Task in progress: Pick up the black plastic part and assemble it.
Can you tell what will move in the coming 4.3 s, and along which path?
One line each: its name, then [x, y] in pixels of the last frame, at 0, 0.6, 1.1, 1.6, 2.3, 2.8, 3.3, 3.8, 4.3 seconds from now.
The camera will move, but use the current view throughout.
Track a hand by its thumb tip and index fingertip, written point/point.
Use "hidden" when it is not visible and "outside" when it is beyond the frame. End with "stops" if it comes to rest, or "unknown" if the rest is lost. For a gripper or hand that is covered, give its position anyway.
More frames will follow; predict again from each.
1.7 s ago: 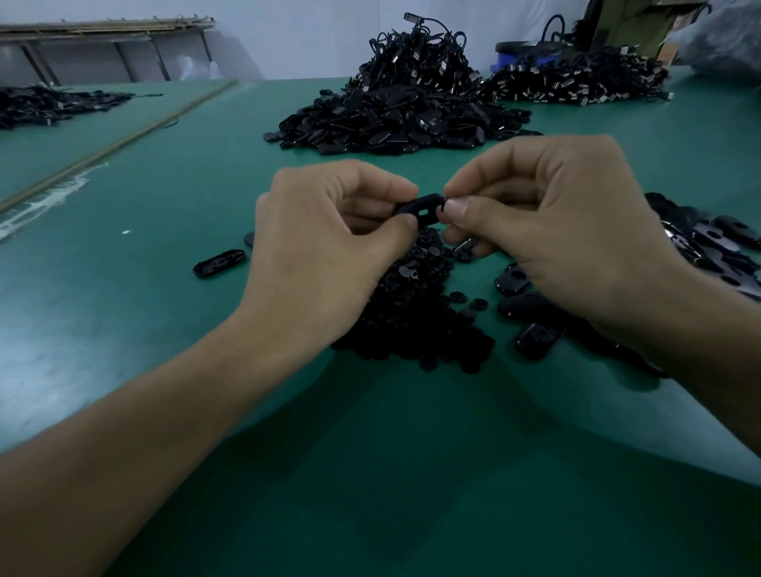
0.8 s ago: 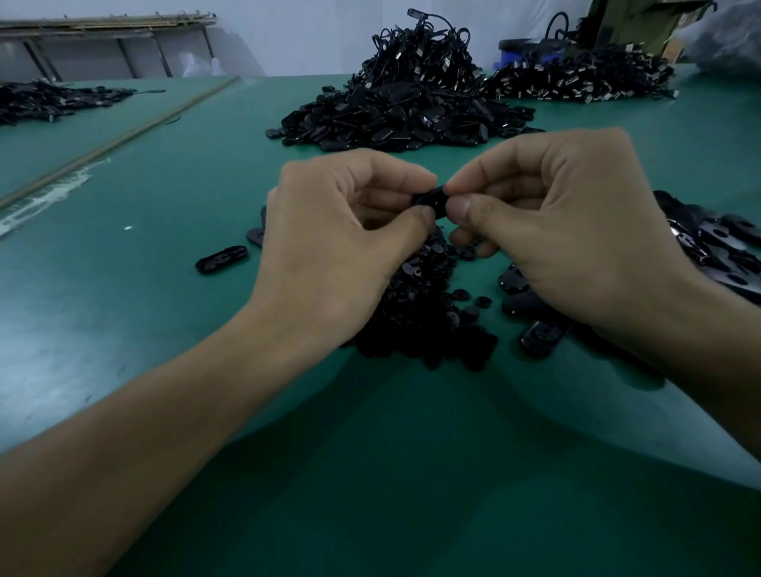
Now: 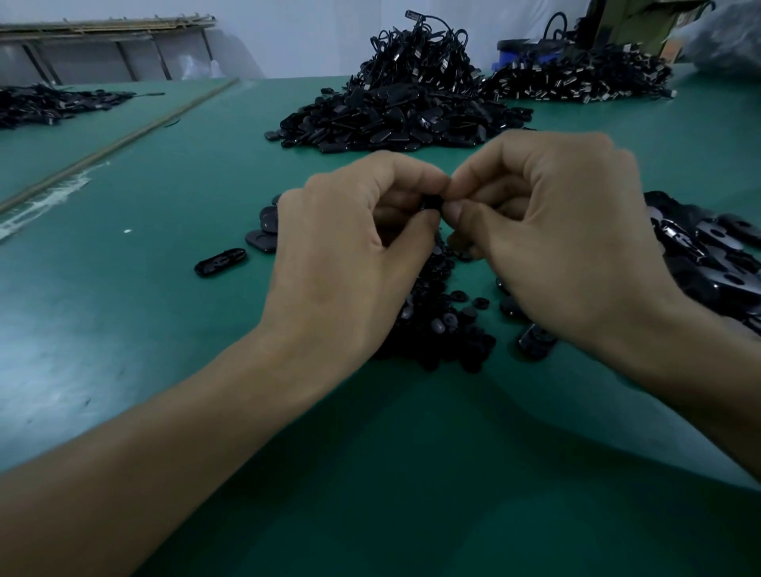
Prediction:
black oval plastic shell: [430, 202] [415, 213] [420, 226] [419, 230] [325, 206] [300, 219] hidden hidden hidden
black oval plastic shell: hidden hidden hidden hidden [480, 247] [464, 230] [433, 231] [422, 212] [403, 210]
left hand: [430, 215]/[453, 179] [419, 217]/[427, 187] [424, 242]/[410, 203] [423, 244]/[410, 212] [322, 193]/[308, 185] [298, 213]/[291, 219] [390, 188]/[383, 219] [414, 214]/[421, 203] [387, 204]/[397, 182]
right hand: [449, 203]/[444, 198] [429, 219]/[432, 203] [436, 237]/[439, 225] [432, 237]/[437, 235] [471, 241]/[450, 233] [463, 239]/[465, 237] [427, 244]/[417, 212] [438, 215]/[447, 206] [443, 254]/[431, 249]

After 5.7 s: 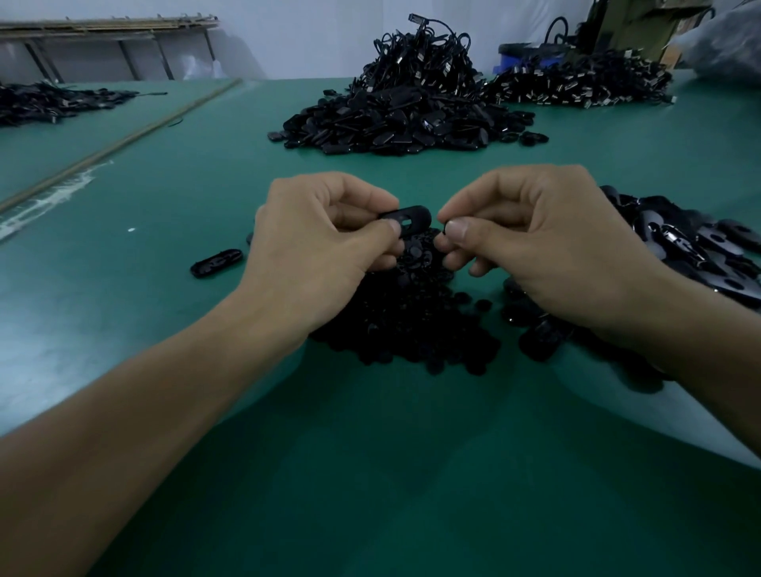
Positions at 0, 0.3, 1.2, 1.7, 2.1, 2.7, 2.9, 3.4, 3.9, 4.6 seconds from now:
black oval plastic shell: [405, 221] [419, 219] [428, 221] [436, 222] [426, 224] [427, 227] [426, 228] [426, 229] [330, 201] [302, 214]
small black round button: [446, 227] [446, 210] hidden hidden hidden hidden hidden hidden hidden hidden
left hand: [392, 227]/[395, 214] [405, 225]/[409, 211] [429, 230]/[436, 209] [432, 231]/[443, 212] [427, 232]/[441, 211] [425, 241]/[425, 213] [429, 246]/[422, 219] [427, 244]/[419, 224] [326, 201]/[324, 188] [307, 209]/[297, 214]
right hand: [449, 228]/[442, 225] [448, 213]/[446, 210] [448, 219]/[437, 219] [447, 219]/[452, 214] [443, 228]/[453, 222] [442, 233]/[431, 220] [439, 234]/[439, 229] [437, 236]/[438, 235] [503, 222]/[468, 218] [462, 273]/[474, 254]

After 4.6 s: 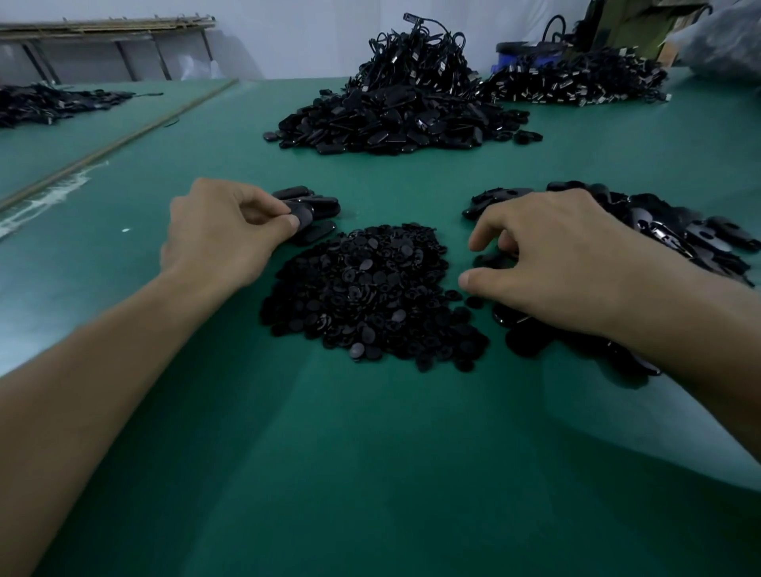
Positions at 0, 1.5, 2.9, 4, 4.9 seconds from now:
black oval plastic shell: hidden [434, 224] [483, 250] [412, 212] [397, 213]
left hand: [300, 210]/[289, 215] [414, 212]/[422, 197] [401, 215]/[405, 216] [397, 212]/[397, 207] [384, 220]/[380, 210]
right hand: [452, 273]/[465, 254] [430, 226]/[434, 207] [479, 229]/[490, 236] [446, 232]/[448, 235] [439, 233]/[437, 246]

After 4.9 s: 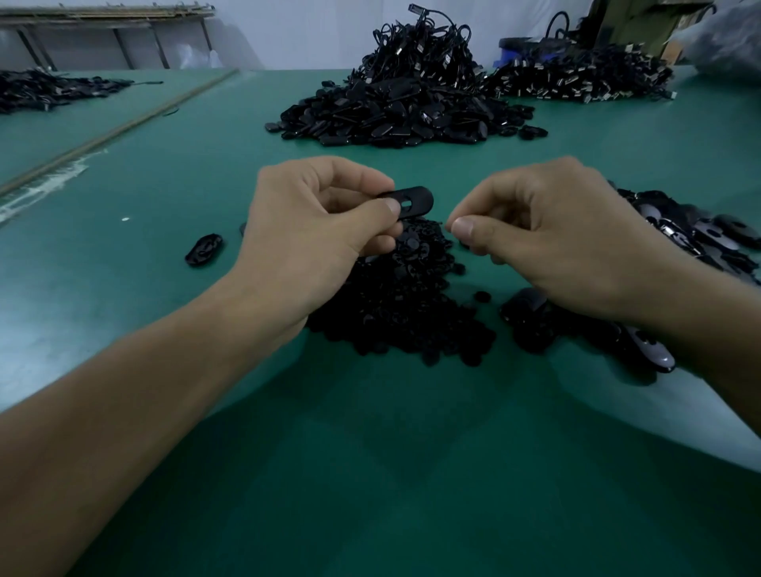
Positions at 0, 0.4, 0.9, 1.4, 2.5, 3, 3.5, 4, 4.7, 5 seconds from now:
black oval plastic shell: [405, 203] [411, 208] [418, 206] [435, 208] [417, 216] [423, 220] [421, 225] [344, 186] [295, 210] hidden
small black round button: [448, 225] [443, 207] [449, 201] hidden hidden hidden hidden hidden hidden hidden
left hand: [392, 210]/[388, 199] [400, 214]/[400, 197] [405, 211]/[406, 198] [429, 219]/[433, 198] [428, 220]/[427, 198] [428, 236]/[425, 210] [425, 240]/[419, 218] [343, 190]/[339, 176] [298, 200]/[286, 192] [306, 181]/[307, 193]
right hand: [448, 224]/[446, 237] [447, 214]/[442, 207] [448, 211]/[446, 200] [446, 209]/[468, 178] [441, 220]/[446, 213] [434, 228]/[441, 220] [433, 234]/[437, 228] [491, 213]/[458, 194] [496, 197]/[467, 188] [480, 204]/[464, 192]

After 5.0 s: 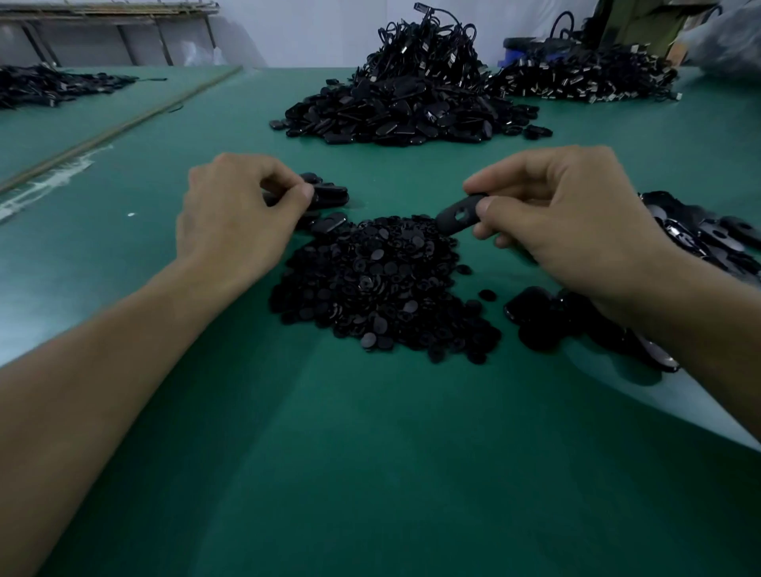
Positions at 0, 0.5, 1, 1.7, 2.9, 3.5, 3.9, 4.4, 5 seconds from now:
black oval plastic shell: [463, 214] [431, 208] [413, 201] [411, 201] [434, 205] [440, 218] [411, 236] [395, 185] [390, 186]
small black round button: hidden hidden hidden [471, 244] [444, 209] hidden hidden hidden hidden
left hand: [311, 179]/[312, 191] [420, 213]/[427, 195] [426, 219]/[427, 180] [417, 229]/[422, 180] [439, 240]/[436, 191] [439, 241]/[452, 202] [426, 251]/[451, 230] [393, 191]/[401, 164] [387, 186]/[388, 162]
right hand: [484, 203]/[468, 191] [453, 212]/[453, 198] [447, 230]/[440, 231] [470, 227]/[472, 246] [444, 212]/[445, 206] [446, 225]/[463, 214] [439, 229]/[418, 226] [463, 237]/[450, 245] [450, 278]/[469, 281]

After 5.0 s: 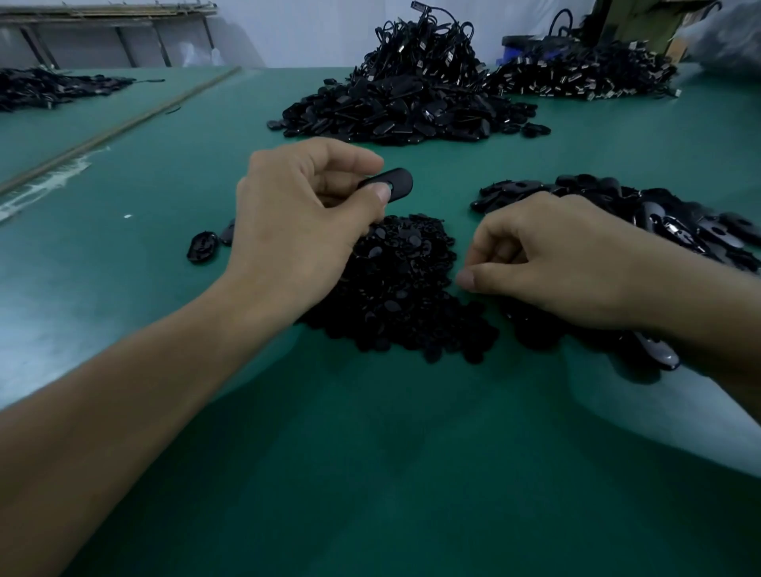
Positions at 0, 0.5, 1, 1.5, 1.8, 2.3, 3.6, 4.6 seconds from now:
black oval plastic shell: [386, 187] [398, 196] [412, 210] [417, 207] [418, 203] [427, 201] [424, 213] [422, 226]
small black round button: hidden hidden [439, 236] [457, 203] [458, 200] [446, 200] hidden hidden
left hand: [384, 187]/[384, 163] [398, 197]/[398, 178] [410, 215]/[414, 189] [414, 218]/[419, 189] [416, 218]/[419, 187] [431, 223]/[435, 190] [427, 227]/[435, 202] [428, 242]/[424, 220]
right hand: [449, 279]/[468, 282] [451, 268]/[460, 277] [443, 233]/[431, 241] [452, 213]/[445, 190] [451, 210]/[453, 200] [444, 204]/[448, 195] [437, 218]/[442, 201] [439, 232]/[442, 232]

